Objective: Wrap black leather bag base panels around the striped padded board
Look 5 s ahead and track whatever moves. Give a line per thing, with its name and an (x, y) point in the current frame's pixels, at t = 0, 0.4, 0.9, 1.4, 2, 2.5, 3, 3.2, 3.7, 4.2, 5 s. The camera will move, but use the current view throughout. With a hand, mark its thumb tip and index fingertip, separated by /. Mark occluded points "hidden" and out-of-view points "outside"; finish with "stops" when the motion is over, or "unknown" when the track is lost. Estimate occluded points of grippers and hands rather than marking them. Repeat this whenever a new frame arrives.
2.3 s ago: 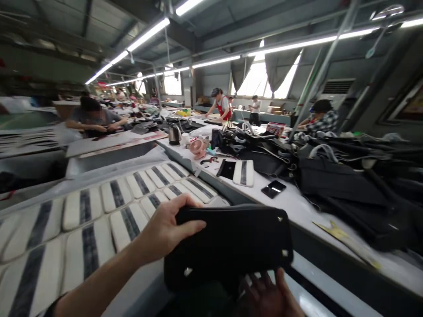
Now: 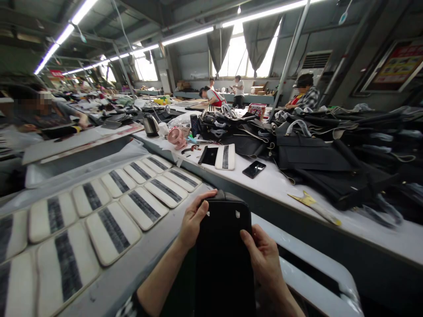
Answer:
black leather bag with studded base panel: (223, 255) (216, 258) (210, 260) (208, 263) (207, 261) (211, 263) (213, 258) (212, 264) (216, 259) stops
left hand: (207, 203)/(214, 195) (204, 200)/(211, 200) (211, 200)/(216, 206) (219, 218)/(229, 209) (218, 220)/(226, 209) (216, 227)/(225, 206) (219, 233)/(230, 212) (219, 232)/(230, 211) (187, 202)/(207, 204) (200, 214)/(201, 204) (206, 213)/(201, 209)
right hand: (242, 233)/(248, 246) (232, 233)/(238, 244) (222, 219)/(215, 214) (219, 238)/(211, 241) (218, 313)/outside (218, 245)/(213, 237) (220, 283)/(209, 275) (223, 306)/(207, 298) (225, 242)/(234, 235) (232, 233)/(234, 239) (225, 233)/(234, 231)

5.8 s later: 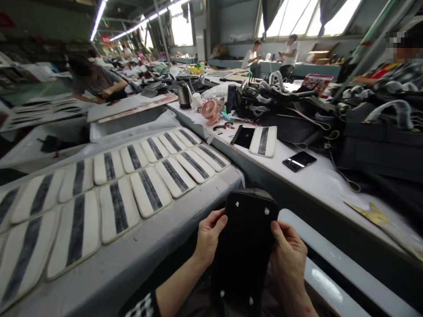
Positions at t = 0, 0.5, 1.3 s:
black leather bag with studded base panel: (243, 251) (242, 246) (251, 245)
left hand: (226, 219)/(228, 211) (230, 213)/(228, 217) (233, 204)/(230, 217)
right hand: (273, 223)/(273, 226) (270, 215)/(269, 221) (289, 226)/(284, 237)

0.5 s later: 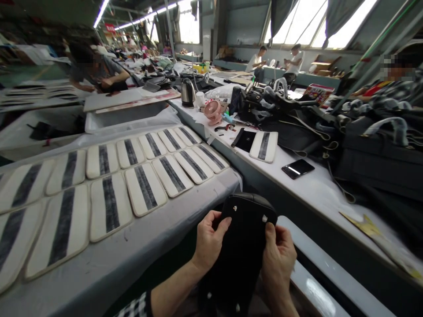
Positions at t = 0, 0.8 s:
black leather bag with studded base panel: (239, 254) (251, 255)
left hand: (229, 218)/(226, 222) (235, 210)/(231, 224)
right hand: (270, 223)/(268, 229) (291, 237)/(285, 247)

